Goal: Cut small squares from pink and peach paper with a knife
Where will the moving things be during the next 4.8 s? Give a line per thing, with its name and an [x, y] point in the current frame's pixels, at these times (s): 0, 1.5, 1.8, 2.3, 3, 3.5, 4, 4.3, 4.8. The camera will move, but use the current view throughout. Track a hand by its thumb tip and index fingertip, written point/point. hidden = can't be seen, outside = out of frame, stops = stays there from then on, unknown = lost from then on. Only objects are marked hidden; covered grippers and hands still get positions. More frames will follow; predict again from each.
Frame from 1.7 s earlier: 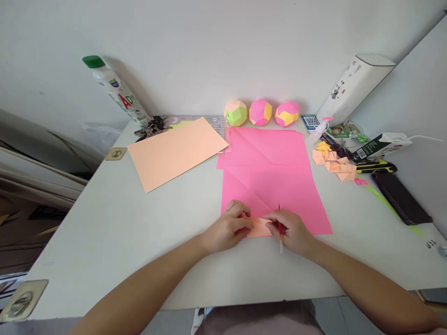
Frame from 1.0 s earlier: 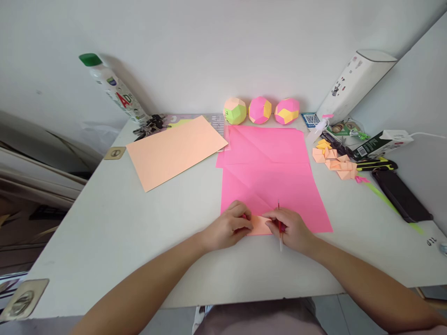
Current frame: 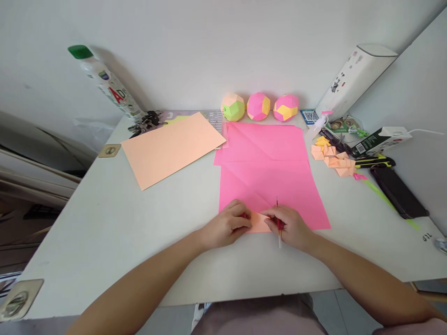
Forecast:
thin red pen-like tool: [279, 224] [278, 223] [277, 223] [283, 228] [284, 230] [356, 213] [305, 239] [299, 243] [297, 243]
left hand: [249, 224]/[250, 233] [250, 227]/[254, 234] [245, 226]/[259, 234] [243, 226]/[262, 233] [255, 228]/[263, 230] [252, 233]/[271, 233] stops
right hand: [267, 218]/[262, 217] [268, 217]/[263, 218] [268, 217]/[263, 218] [272, 221]/[269, 223] [272, 226]/[268, 222] [346, 196]/[312, 197] [287, 231]/[285, 234] [283, 236]/[287, 241] [282, 237]/[287, 240]

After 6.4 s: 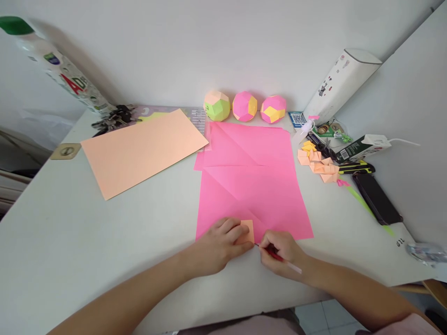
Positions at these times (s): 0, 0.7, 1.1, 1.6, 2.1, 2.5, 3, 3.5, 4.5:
small peach paper piece: [245, 232] [244, 234] [239, 233] [217, 215] [205, 201] [202, 200] [220, 212] [222, 218] [229, 212]
thin red pen-like tool: [278, 258] [303, 222] [318, 200] [315, 200] [293, 207] [274, 214] [268, 188] [267, 196] [252, 206]
creased pink paper sheet: [251, 199] [251, 199] [251, 199] [251, 199] [254, 194] [259, 172] [257, 155] stops
left hand: [232, 246]/[254, 244] [231, 236]/[245, 238] [233, 233]/[231, 224] [216, 211]/[209, 220] [206, 201]/[209, 205] [203, 199]/[209, 201] [221, 212]/[209, 219] [223, 215]/[212, 222] [188, 147]/[185, 139]
right hand: [266, 251]/[270, 254] [287, 208]/[286, 213] [307, 191]/[308, 184] [304, 195]/[306, 185] [257, 234]/[250, 222] [264, 210]/[259, 192] [260, 181]/[256, 172] [253, 188]/[250, 186] [243, 211]/[244, 211]

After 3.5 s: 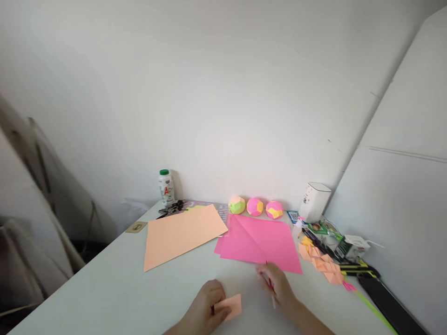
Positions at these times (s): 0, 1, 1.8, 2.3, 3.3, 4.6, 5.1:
small peach paper piece: [229, 308] [234, 309] [237, 315] [237, 314] [267, 267] hidden [327, 286]
thin red pen-like tool: [270, 288] [257, 302] [261, 304] [261, 304] [285, 283] hidden [313, 288]
left hand: [230, 304]/[219, 312] [210, 233]/[210, 227] unknown
right hand: [258, 276]/[255, 274] [248, 308]/[249, 308] [251, 305]/[250, 308] [252, 306]/[250, 309] [274, 269]/[278, 277] [307, 309]/[298, 285] unknown

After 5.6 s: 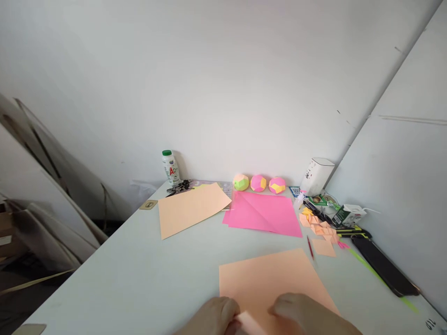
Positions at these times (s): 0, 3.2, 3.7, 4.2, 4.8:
large peach paper sheet: [272, 293] [262, 263] [262, 264] [264, 267] [269, 276]

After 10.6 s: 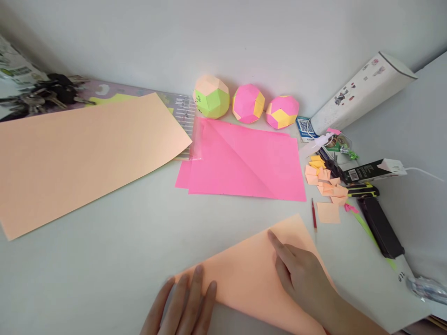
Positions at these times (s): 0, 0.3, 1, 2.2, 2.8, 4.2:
large peach paper sheet: [262, 274] [261, 276] [261, 270] [265, 276] [265, 278] [278, 282]

